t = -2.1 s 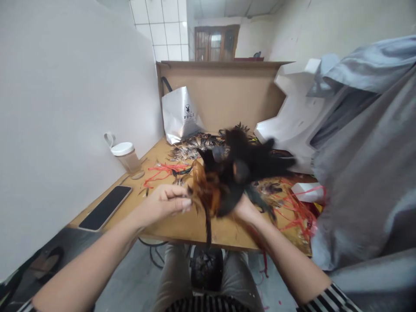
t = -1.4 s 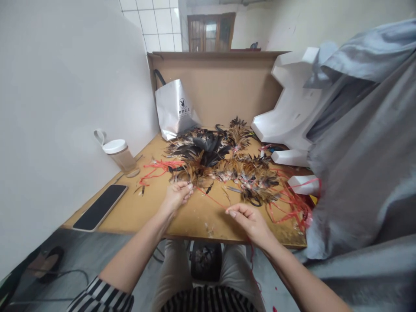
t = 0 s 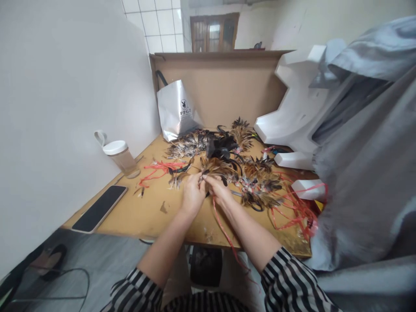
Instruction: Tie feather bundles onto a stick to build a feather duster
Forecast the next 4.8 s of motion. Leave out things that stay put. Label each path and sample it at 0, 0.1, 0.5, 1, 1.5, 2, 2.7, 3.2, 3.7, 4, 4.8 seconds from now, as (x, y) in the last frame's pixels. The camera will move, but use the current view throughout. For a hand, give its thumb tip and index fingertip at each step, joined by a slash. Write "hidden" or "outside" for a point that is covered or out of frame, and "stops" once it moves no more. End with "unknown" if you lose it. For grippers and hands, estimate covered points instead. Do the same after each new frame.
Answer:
feather duster on a stick: (212, 163) (214, 161) (211, 158) (206, 156) (206, 157) (200, 153) (194, 155) (195, 154) (197, 156) stops
red binding string: (222, 227) (224, 227) (225, 224) (224, 223) (226, 224) (231, 216) (224, 216) stops
small brown feather bundle: hidden hidden hidden hidden hidden hidden (249, 187) (252, 184) (207, 166) (197, 159) (197, 159)
left hand: (205, 182)/(206, 175) (209, 181)/(206, 173) (205, 178)/(206, 180) (206, 178)/(202, 174) (207, 177)/(207, 178) (196, 169)/(197, 169) (189, 170)/(191, 171) (191, 171)/(192, 171) (196, 172)/(197, 171) (199, 172)/(200, 172) (198, 173)/(197, 171)
right hand: (203, 175)/(204, 177) (205, 175)/(209, 178) (208, 179)/(208, 186) (205, 176)/(207, 181) (205, 176)/(206, 180) (209, 174)/(210, 182) (254, 186)/(255, 189) (259, 185)/(257, 185) (211, 167)/(204, 167) (202, 171)/(198, 171) (199, 171)/(200, 173)

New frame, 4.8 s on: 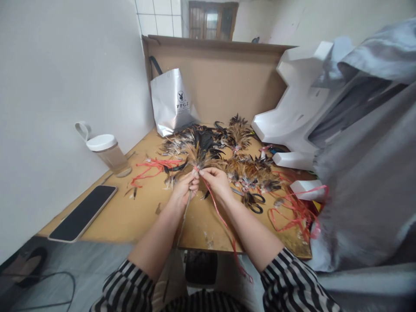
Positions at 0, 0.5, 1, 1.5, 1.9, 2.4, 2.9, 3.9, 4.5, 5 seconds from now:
feather duster on a stick: (199, 154) (201, 154) (205, 157) (206, 156) (208, 158) (203, 158) (201, 169) (198, 175) (206, 227) (202, 177)
red binding string: (226, 224) (224, 225) (222, 225) (224, 225) (225, 225) (227, 230) (238, 243) (228, 216) (257, 277) (222, 246)
small brown feather bundle: (198, 158) (198, 159) (202, 162) (205, 161) (206, 164) hidden hidden hidden hidden hidden
left hand: (199, 174)/(197, 171) (201, 174)/(200, 173) (202, 176)/(201, 178) (201, 173)/(203, 179) (205, 176)/(205, 179) (200, 176)/(199, 183) (186, 193)/(190, 192) (177, 209)/(178, 202) (165, 233)/(170, 225) (186, 203)/(183, 206)
right hand: (200, 172)/(201, 174) (200, 173)/(204, 176) (198, 174)/(203, 177) (200, 174)/(203, 179) (202, 177)/(204, 179) (199, 181)/(199, 186) (198, 195)/(198, 201) (196, 232)/(195, 236) outside outside/(294, 305)

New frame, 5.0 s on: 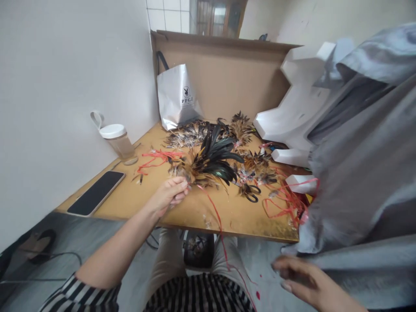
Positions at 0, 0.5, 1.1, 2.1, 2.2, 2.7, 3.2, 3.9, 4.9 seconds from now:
feather duster on a stick: (203, 163) (207, 169) (211, 166) (209, 158) (208, 158) (208, 156) (198, 156) stops
red binding string: (219, 221) (211, 223) (209, 224) (217, 221) (217, 221) (228, 222) (220, 212) stops
small brown feather bundle: hidden hidden hidden hidden hidden hidden (241, 171) (232, 169) (198, 165)
left hand: (189, 184)/(186, 188) (198, 187)/(196, 192) (202, 186)/(202, 184) (208, 183)/(210, 185) (208, 182)/(208, 185) (208, 182)/(205, 184) (195, 176)/(194, 175) (195, 177)/(195, 175) (199, 177)/(198, 179)
right hand: (285, 286)/(278, 274) (203, 189)/(201, 193) (205, 190)/(203, 193) (207, 184)/(206, 184) (207, 182)/(206, 185) (215, 188)/(212, 191) (250, 181)/(245, 181) (234, 175)/(236, 179) (196, 174)/(202, 176)

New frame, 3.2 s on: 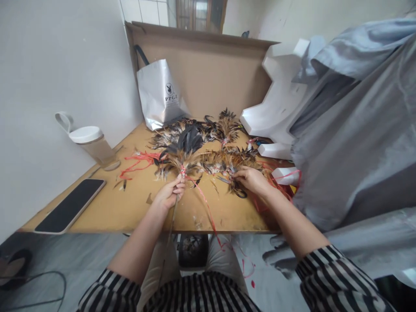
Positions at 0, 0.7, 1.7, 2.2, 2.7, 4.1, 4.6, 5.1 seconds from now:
feather duster on a stick: (185, 156) (186, 156) (186, 158) (189, 158) (191, 157) (195, 208) (155, 154) (168, 147)
red binding string: (210, 214) (210, 214) (210, 213) (210, 212) (209, 215) (214, 223) (238, 192) (215, 217)
small brown feather bundle: (229, 168) (220, 167) (185, 166) (187, 165) (187, 165) hidden hidden hidden
left hand: (182, 177)/(182, 176) (182, 178)/(182, 176) (186, 178)/(186, 181) (188, 177)/(189, 185) (187, 178)/(185, 186) (172, 223)/(174, 229) (124, 193)/(128, 195) (155, 178)/(155, 181)
right hand: (238, 178)/(233, 177) (222, 173)/(224, 177) (183, 176)/(190, 177) (187, 177)/(191, 181) (185, 176)/(188, 182) (168, 192)/(169, 191) (223, 200)/(222, 201) (287, 230)/(280, 221)

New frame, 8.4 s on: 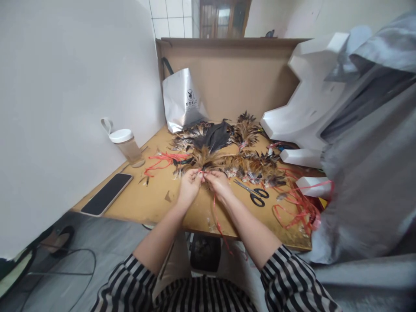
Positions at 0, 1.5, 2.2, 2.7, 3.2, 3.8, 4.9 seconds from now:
feather duster on a stick: (207, 155) (216, 151) (213, 150) (206, 147) (202, 146) (207, 148) (201, 147)
red binding string: hidden (225, 214) (225, 212) (237, 211) (221, 210) stops
small brown feather bundle: hidden hidden hidden hidden (232, 163) (221, 162) (226, 159)
left hand: (204, 174)/(202, 172) (216, 173)/(208, 172) (216, 171)/(215, 169) (203, 168)/(203, 164) (199, 167)/(199, 163) (203, 167)/(203, 164) (197, 167)/(199, 164)

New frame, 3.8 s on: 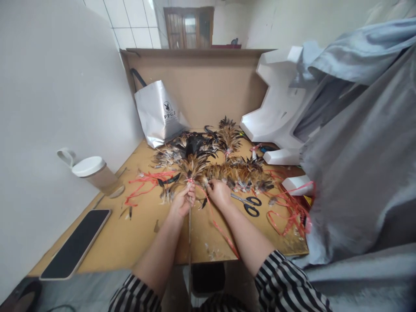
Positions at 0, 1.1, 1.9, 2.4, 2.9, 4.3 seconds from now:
small brown feather bundle: (209, 176) (214, 174) (223, 170) (228, 168) (202, 175) (196, 176)
right hand: (208, 186)/(208, 184) (214, 180)/(214, 180) (215, 177)/(213, 177) (220, 174)/(218, 174) (199, 189)/(199, 190) (196, 188)/(195, 190)

